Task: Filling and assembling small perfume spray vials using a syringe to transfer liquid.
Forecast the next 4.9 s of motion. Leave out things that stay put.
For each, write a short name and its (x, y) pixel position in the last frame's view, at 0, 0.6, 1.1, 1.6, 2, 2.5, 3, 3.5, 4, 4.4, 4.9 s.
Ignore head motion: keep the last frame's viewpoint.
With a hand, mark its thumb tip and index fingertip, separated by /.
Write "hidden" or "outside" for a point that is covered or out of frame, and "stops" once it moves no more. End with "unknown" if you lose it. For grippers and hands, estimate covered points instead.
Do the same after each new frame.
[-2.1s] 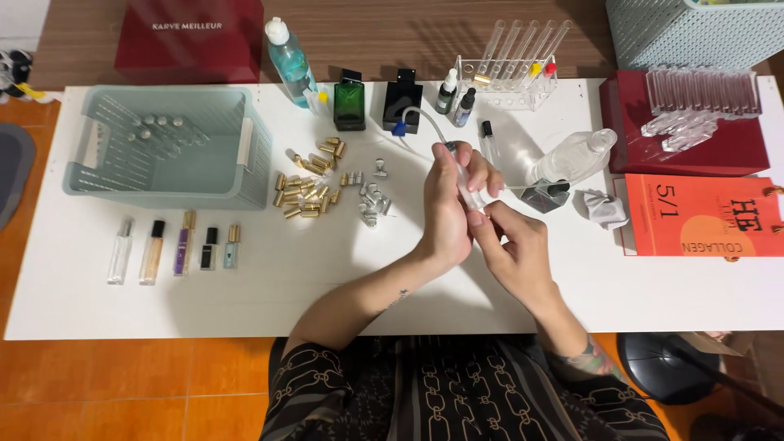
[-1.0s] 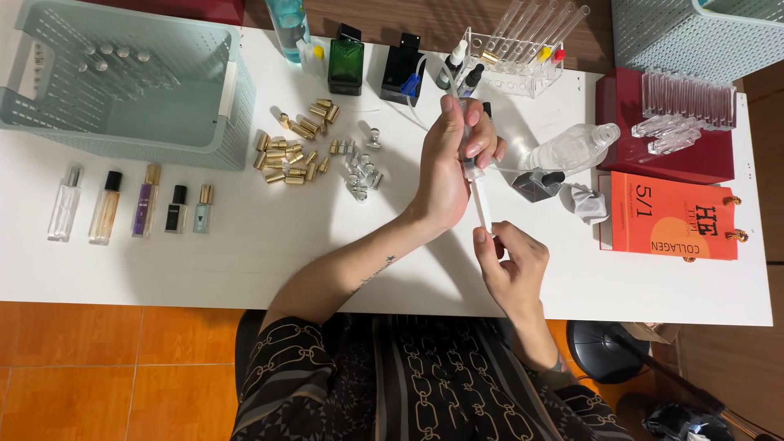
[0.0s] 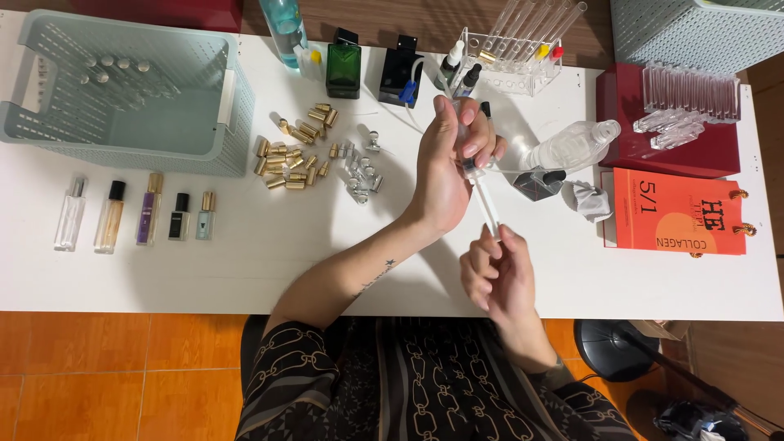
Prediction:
clear plastic syringe: (473, 170) (504, 155) (538, 165) (639, 73) (632, 103) (632, 134) (634, 145) (640, 176) (653, 184) (497, 185) (475, 198)
clear flexible tube with blue valve: (409, 91) (411, 88) (422, 136) (493, 242) (492, 238) (481, 216) (476, 218) (495, 210) (450, 236) (452, 181) (447, 184)
left hand: (436, 99)/(467, 130) (455, 96)/(499, 110) (465, 110)/(510, 110) (503, 143)/(513, 122) (509, 155)/(508, 160) (513, 169)/(506, 178) (515, 178)/(506, 193) (520, 198)/(505, 218) (503, 189)/(492, 212) (404, 102)/(422, 119) (353, 85)/(382, 96)
right hand: (510, 225)/(498, 258) (566, 231)/(533, 220) (549, 189)/(549, 143) (671, 65)/(630, 72) (677, 106)/(622, 139) (655, 116)/(623, 171) (651, 135)/(628, 182) (672, 191)/(637, 206) (724, 179)/(671, 211) (461, 223)/(458, 161) (454, 218)/(439, 185)

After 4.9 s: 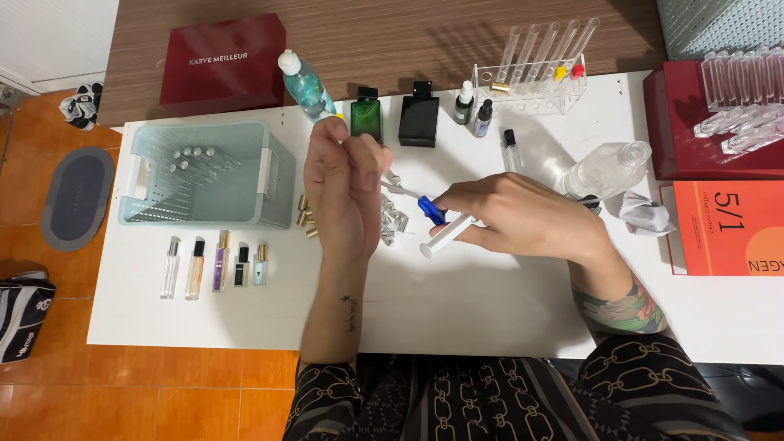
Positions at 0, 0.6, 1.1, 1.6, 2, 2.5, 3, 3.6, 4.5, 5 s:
clear plastic syringe: (472, 218) (485, 205) (498, 188) (719, 115) (763, 112) outside outside (709, 145) (631, 214) (652, 205)
clear flexible tube with blue valve: (430, 209) (450, 192) (455, 177) (441, 200) (433, 207) (434, 195) (441, 194) (446, 190) (429, 174) (428, 174)
crumpled white tissue: (646, 214) (646, 214) (646, 214) (646, 214) (646, 214) hidden hidden hidden (623, 199) (617, 204)
left hand: (321, 140)/(348, 144) (439, 183)/(451, 180) (455, 180)/(466, 173) (447, 174)/(456, 173) (446, 189)/(450, 178) (448, 189)/(443, 164) (454, 190)/(452, 175) (458, 184)/(462, 170) (446, 185)/(451, 172) (446, 187)/(452, 174)
right hand: (451, 239)/(437, 209) (458, 215)/(458, 207) (478, 188)/(483, 179) outside/(718, 133) outside unknown

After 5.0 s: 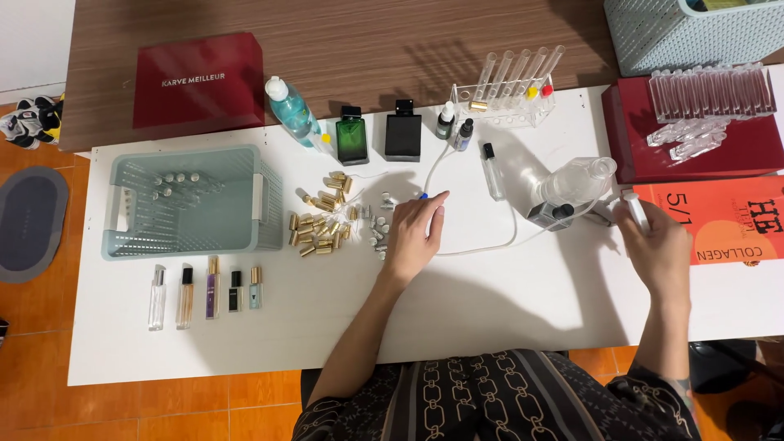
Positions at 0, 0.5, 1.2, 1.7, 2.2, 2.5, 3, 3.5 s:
clear plastic syringe: (638, 214) (744, 185) (746, 149) (732, 125) (722, 107) (713, 120) (700, 124) (687, 125)
clear flexible tube with blue valve: (423, 197) (424, 197) (434, 208) (432, 220) stops
right hand: (619, 208)/(624, 209) (741, 186)/(709, 188) outside/(756, 180) unknown

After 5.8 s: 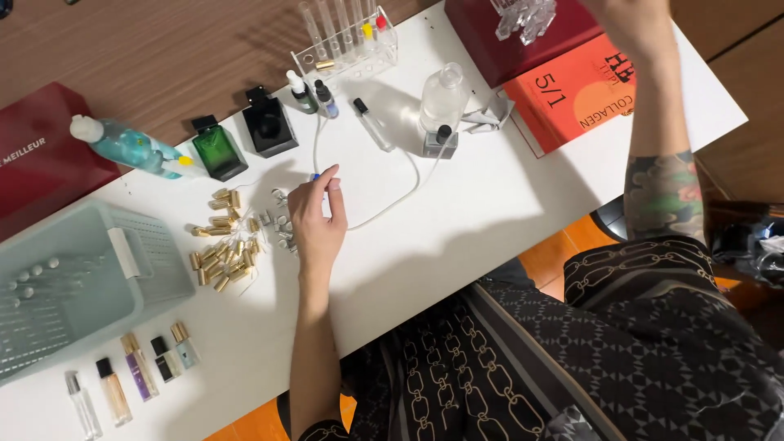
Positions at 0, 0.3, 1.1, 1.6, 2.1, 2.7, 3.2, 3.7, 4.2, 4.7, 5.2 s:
clear plastic syringe: hidden (575, 11) (578, 66) (403, 158) (414, 82) (447, 39) (446, 48) (438, 62) (406, 77) (392, 90) (386, 98)
clear flexible tube with blue valve: (317, 179) (308, 179) (321, 254) stops
small clear glass vial: hidden hidden (515, 61) (337, 161) (317, 163) (322, 161) (331, 159) (340, 156) (349, 162) stops
left hand: (335, 185)/(335, 170) (330, 180)/(329, 166) (374, 177)/(363, 144) (360, 190)/(328, 143) (340, 178)/(312, 144) (343, 178)/(317, 145) (352, 178)/(328, 146) (361, 176)/(340, 142) (368, 175)/(348, 147) stops
right hand: outside/(597, 2) (559, 26)/outside (526, 60)/(534, 38) (353, 172)/(338, 143) (391, 107)/(377, 85) (439, 23)/(428, 45) outside/(478, 87) outside/(470, 80) outside/(435, 69) (419, 9)/(429, 84) (403, 34)/(414, 79)

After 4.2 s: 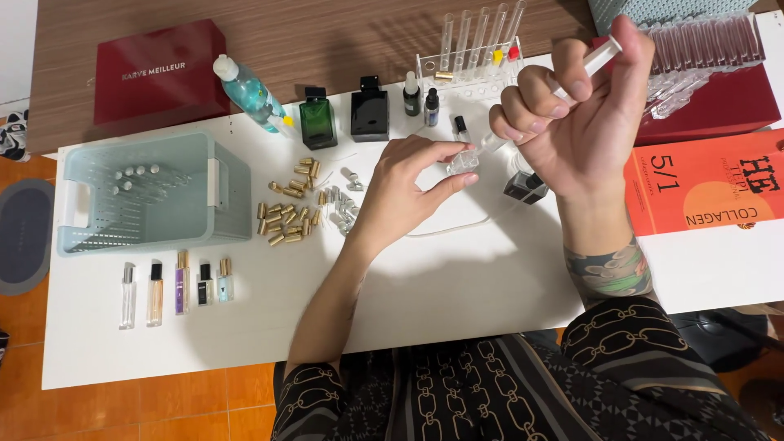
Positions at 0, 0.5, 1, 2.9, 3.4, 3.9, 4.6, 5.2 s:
clear plastic syringe: (549, 102) (533, 110) (525, 115) (672, 67) (661, 67) (649, 67) (548, 99) (488, 131)
clear flexible tube with blue valve: (419, 233) (419, 233) (419, 233) (419, 233) (419, 233) (395, 212) (357, 246) (328, 236)
small clear glass vial: (461, 162) (460, 163) (460, 165) (436, 188) stops
left hand: (474, 180)/(466, 148) (475, 182)/(466, 151) (475, 183)/(467, 153) (438, 201)/(443, 176) (420, 147)/(407, 134) (421, 147)/(412, 144) (415, 169)/(413, 161) (395, 155)/(396, 142)
right hand: (633, 30)/(585, 102) (595, 43)/(573, 115) (569, 61)/(563, 106) (742, 82)/(707, 59) unknown

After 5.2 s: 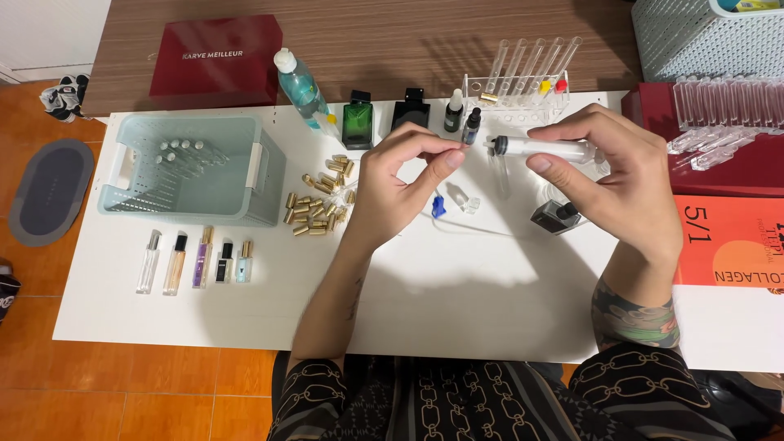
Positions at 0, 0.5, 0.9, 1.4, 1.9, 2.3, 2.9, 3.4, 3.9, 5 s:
clear plastic syringe: (548, 149) (546, 155) (539, 164) (539, 164) (538, 168) (539, 164) (536, 169) (521, 178) (515, 181) (660, 137)
clear flexible tube with blue valve: (437, 206) (435, 199) (436, 200) (437, 200) (433, 203) (432, 197) (436, 197) (445, 194) (445, 195) (460, 159)
left hand: (457, 158)/(459, 146) (460, 162)/(464, 148) (464, 166)/(467, 151) (465, 166)/(468, 151) (464, 164)/(465, 151) (461, 162)/(462, 149) (464, 165)/(463, 156) (435, 163)/(449, 167) (427, 168)/(445, 165) (465, 167)/(475, 163)
right hand: (532, 161)/(544, 137) (531, 165)/(539, 141) (525, 174)/(527, 150) (525, 173)/(527, 152) (524, 175)/(524, 154) (525, 172)/(528, 151) (521, 178)/(522, 155) (506, 193)/(513, 171) (501, 195)/(516, 178) (662, 131)/(669, 128)

